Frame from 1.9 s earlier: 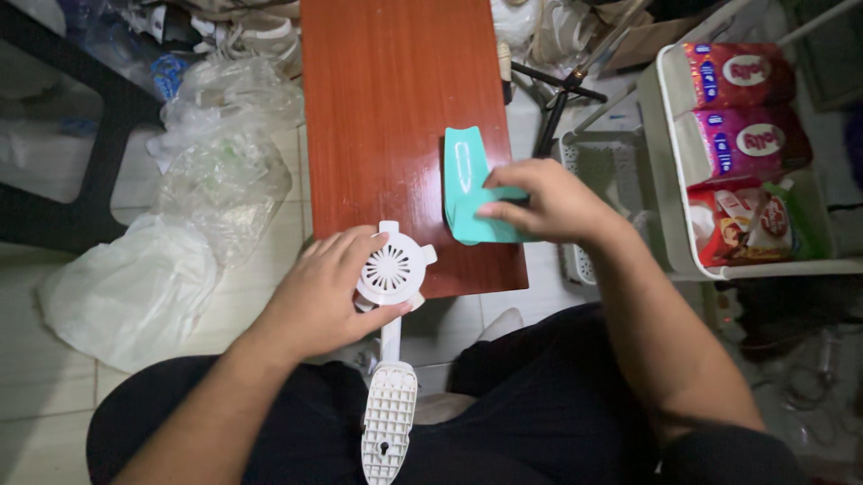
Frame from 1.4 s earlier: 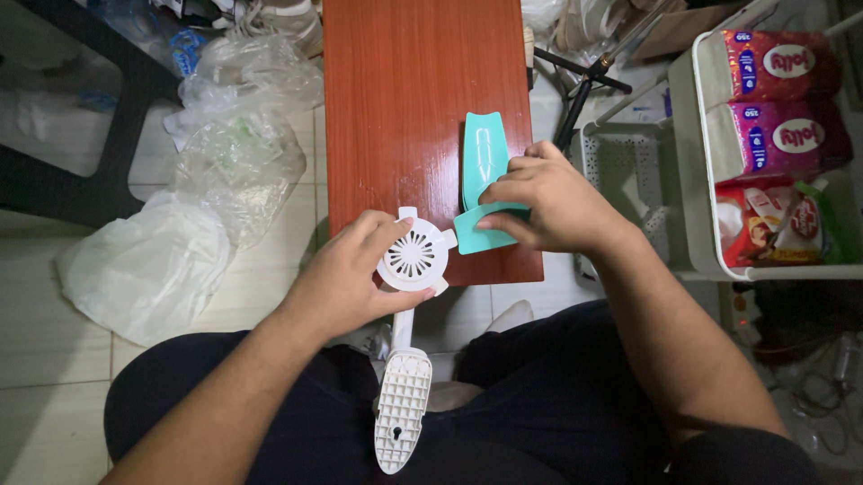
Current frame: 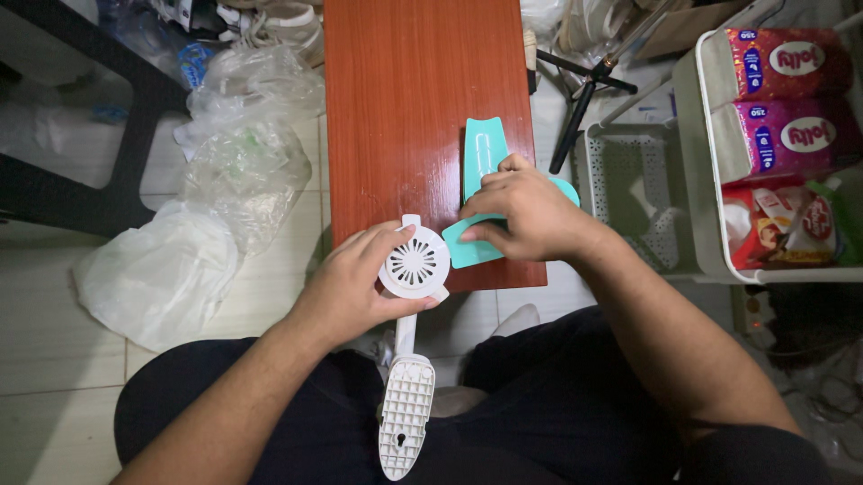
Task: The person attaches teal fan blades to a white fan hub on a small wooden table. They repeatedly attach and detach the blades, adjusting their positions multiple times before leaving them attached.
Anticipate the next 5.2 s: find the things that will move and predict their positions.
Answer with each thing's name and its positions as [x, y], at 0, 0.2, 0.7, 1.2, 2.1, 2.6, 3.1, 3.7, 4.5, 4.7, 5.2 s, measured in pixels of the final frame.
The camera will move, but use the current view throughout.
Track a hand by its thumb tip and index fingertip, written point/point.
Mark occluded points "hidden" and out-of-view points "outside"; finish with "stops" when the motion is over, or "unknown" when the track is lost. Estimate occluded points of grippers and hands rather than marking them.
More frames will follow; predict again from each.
teal fan blade: [502, 226] [498, 229] [505, 301] [433, 361] [401, 366] [398, 368] [397, 368] [385, 368] [363, 366] stops
teal fan blade: [483, 162] [483, 162] [483, 162] [482, 174] [505, 171] [548, 144] [522, 209] [496, 228] stops
left hand: [430, 306]/[407, 231] [430, 306]/[407, 229] [427, 307]/[433, 243] [412, 288]/[437, 258] [414, 299]/[430, 265] [412, 298]/[428, 266] [413, 299]/[427, 267] [411, 301]/[431, 273] [412, 299]/[436, 275] [404, 295]/[405, 230] [402, 297]/[411, 229]
right hand: [467, 241]/[466, 224] [466, 244]/[463, 227] [469, 274]/[464, 262] [480, 191]/[507, 163] [507, 171]/[518, 163] [541, 160]/[502, 125] [499, 182]/[490, 187] [493, 222]/[502, 208] [492, 223]/[497, 206] [493, 224]/[497, 206] [489, 226]/[492, 211]

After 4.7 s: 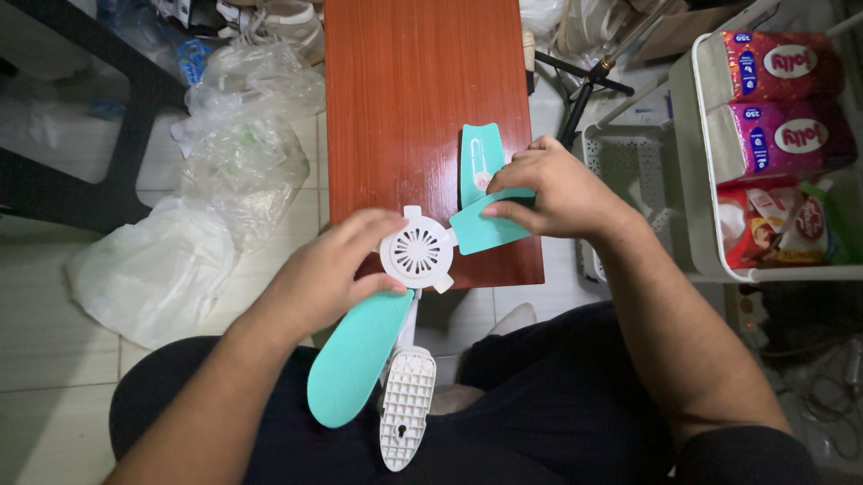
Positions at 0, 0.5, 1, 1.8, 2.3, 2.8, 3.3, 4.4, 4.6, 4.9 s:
teal fan blade: [357, 358] [354, 358] [343, 354] [295, 217] [299, 203] [307, 190] [310, 190] [306, 203] [316, 191] [306, 204]
teal fan blade: [494, 222] [489, 226] [491, 232] [472, 338] [456, 351] [443, 359] [443, 361] [450, 356] [443, 357] [455, 351]
teal fan blade with round sticker: [481, 166] [481, 166] [481, 166] [483, 174] [502, 164] [518, 143] [557, 134] [509, 224] [508, 225] [491, 235]
left hand: [401, 290]/[401, 225] [399, 292]/[408, 223] [402, 293]/[411, 223] [396, 299]/[437, 248] [405, 290]/[425, 240] [396, 290]/[424, 247] [402, 292]/[427, 247] [391, 286]/[413, 237] [394, 284]/[424, 235] [397, 284]/[420, 231]
right hand: [490, 220]/[494, 201] [485, 221]/[489, 206] [483, 228]/[490, 215] [479, 183]/[514, 161] [497, 173]/[530, 129] [504, 165]/[523, 151] [534, 135]/[504, 108] [490, 228]/[494, 204] [490, 232]/[495, 202] [485, 239]/[491, 211]

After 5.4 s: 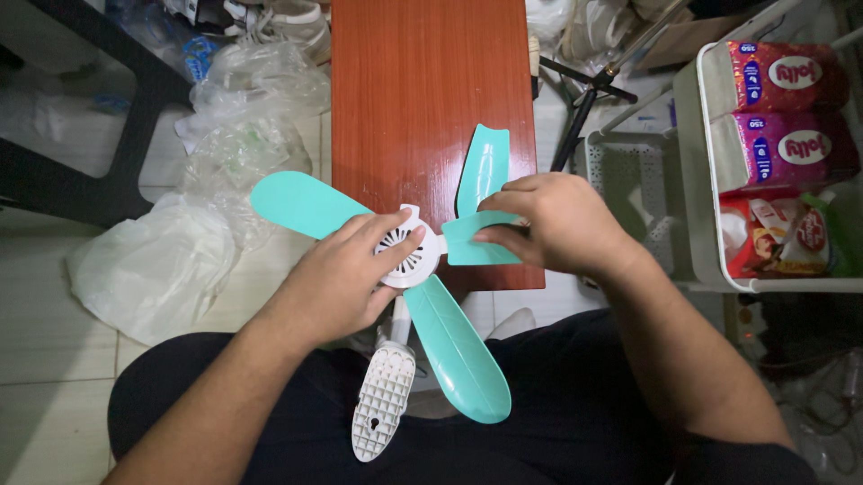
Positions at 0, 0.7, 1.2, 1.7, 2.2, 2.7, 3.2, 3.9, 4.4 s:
teal fan blade: [306, 206] [310, 202] [337, 168] [376, 152] [379, 156] [376, 156] [376, 154] [386, 148] [390, 147]
teal fan blade: [457, 350] [448, 356] [410, 364] [352, 372] [354, 374] [354, 374] [355, 373] [343, 372] [340, 372]
teal fan blade with round sticker: [487, 238] [479, 246] [492, 279] [487, 326] [489, 330] [487, 330] [488, 329] [482, 332] [481, 336]
teal fan blade: [483, 170] [483, 170] [483, 170] [482, 180] [509, 137] [505, 172] [545, 164] [488, 218] [483, 222]
left hand: [399, 285]/[423, 231] [400, 283]/[423, 234] [433, 298]/[415, 224] [409, 293]/[421, 232] stops
right hand: [481, 242]/[488, 214] [465, 246]/[475, 225] [475, 266]/[478, 254] [479, 187]/[512, 171] [506, 154]/[508, 135] [500, 174]/[503, 150] [538, 151]/[484, 136] [480, 221]/[474, 201] [474, 222]/[470, 201]

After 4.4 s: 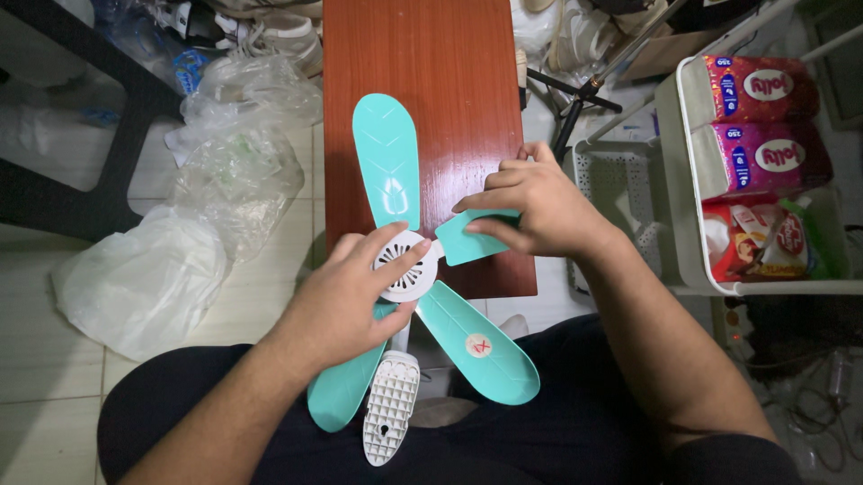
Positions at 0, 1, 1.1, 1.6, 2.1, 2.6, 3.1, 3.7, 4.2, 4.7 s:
white fan hub with stem and base: [403, 269] [405, 275] [405, 274] [405, 274] [411, 274] [411, 277] [416, 275] [414, 282] stops
teal fan blade: [387, 162] [389, 166] [390, 165] [390, 165] [429, 170] [506, 227] [522, 253] [521, 256] [520, 263] [520, 271]
teal fan blade: [341, 384] [341, 386] [341, 385] [340, 385] [326, 375] [288, 249] [312, 215] [306, 219] [308, 219] [312, 209]
teal fan blade with round sticker: [479, 345] [477, 350] [476, 351] [475, 350] [459, 369] [357, 371] [332, 385] [329, 384] [327, 379] [324, 372]
teal fan blade: [479, 233] [494, 225] [494, 224] [496, 226] [498, 259] [485, 351] [464, 367] [457, 372] [455, 378] [449, 381]
left hand: [410, 308]/[427, 245] [412, 311]/[427, 251] [412, 311]/[427, 251] [411, 309]/[426, 253] [410, 315]/[426, 252] [410, 323]/[417, 259] [430, 319]/[427, 257] [435, 327]/[437, 242] [431, 323]/[437, 248] [429, 323]/[438, 248]
right hand: [470, 233]/[465, 213] [461, 241]/[452, 225] [461, 241]/[450, 226] [460, 240]/[442, 228] [477, 255]/[468, 246] [469, 319]/[475, 318] [459, 297]/[452, 244] [456, 297]/[449, 252] [458, 303]/[450, 253] [458, 305]/[452, 257]

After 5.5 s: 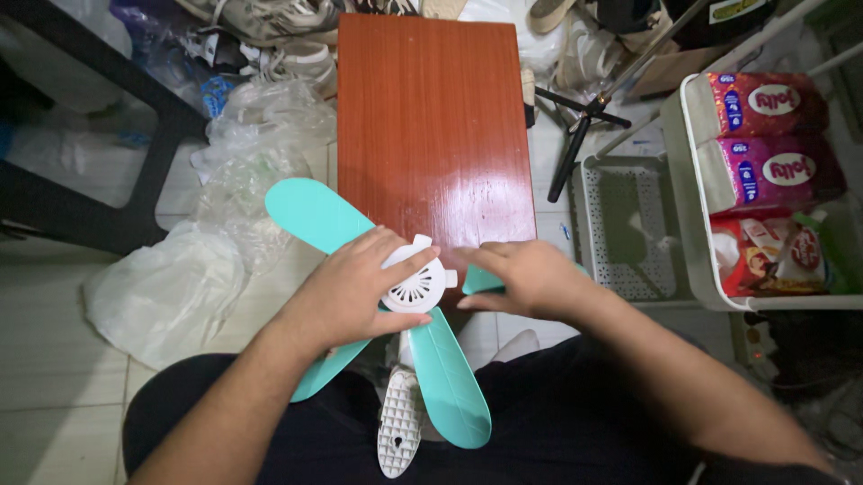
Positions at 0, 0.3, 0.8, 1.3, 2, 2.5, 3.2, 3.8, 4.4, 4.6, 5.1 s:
white fan hub with stem and base: [413, 283] [414, 282] [413, 282] [413, 282] [425, 280] [432, 287] [420, 282] [401, 271] [408, 278] [409, 278] [402, 263]
teal fan blade: [506, 278] [516, 206] [516, 172] [504, 217] [497, 210] [497, 210] [497, 210] [497, 210] hidden hidden hidden
teal fan blade: [318, 216] [319, 212] [317, 211] [315, 210] [381, 175] [490, 177] [515, 259] [532, 250] [504, 224] [501, 225] [496, 198]
teal fan blade with round sticker: [328, 369] [329, 367] [329, 370] [328, 371] [283, 283] [357, 201] [429, 178] [397, 168] [440, 182] [442, 183] [450, 180]
teal fan blade: [449, 379] [449, 378] [449, 376] [448, 374] [391, 382] [281, 321] [317, 230] [307, 224] [315, 201] [318, 199] [332, 176]
left hand: [425, 326]/[437, 249] [428, 326]/[439, 249] [427, 326]/[437, 248] [425, 323]/[438, 249] [410, 325]/[441, 268] [419, 331]/[441, 301] [424, 299]/[434, 266] [399, 289]/[403, 245] [412, 293]/[426, 269] [412, 296]/[425, 272] [400, 288]/[420, 262]
right hand: [469, 307]/[457, 252] [513, 216]/[515, 185] [516, 212]/[518, 209] [506, 195]/[513, 172] [480, 214]/[468, 176] [467, 250]/[434, 233] [447, 304]/[443, 257] [483, 254]/[487, 208] [509, 196]/[503, 163] [505, 198]/[502, 168] [466, 227]/[443, 185]

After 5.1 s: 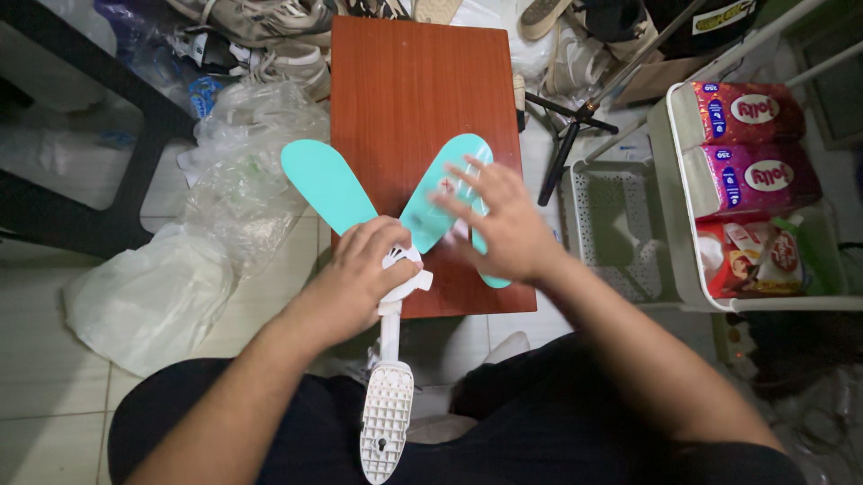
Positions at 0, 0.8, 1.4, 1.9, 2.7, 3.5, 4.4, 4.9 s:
white fan hub with stem and base: [396, 272] [414, 284] [412, 284] [409, 284] [407, 282] [402, 282] [405, 274] [409, 269]
teal fan blade with round sticker: [444, 190] [508, 248] [505, 256] [505, 262] [507, 259] [508, 221] [493, 238] [493, 238]
teal fan blade: [328, 186] [416, 181] [417, 189] [416, 185] [421, 183] [425, 183] [450, 196] [490, 230]
left hand: [395, 296]/[414, 270] [423, 302]/[425, 246] [421, 290]/[426, 251] [418, 298]/[423, 250] [422, 290]/[427, 250] [400, 289]/[419, 252] [399, 305]/[433, 261] [398, 305]/[425, 248]
right hand: [459, 236]/[437, 195] [450, 284]/[442, 247] [449, 294]/[438, 252] [442, 294]/[440, 253] [445, 295]/[450, 254] [516, 193]/[518, 159] [496, 201]/[500, 149] [457, 265]/[429, 226]

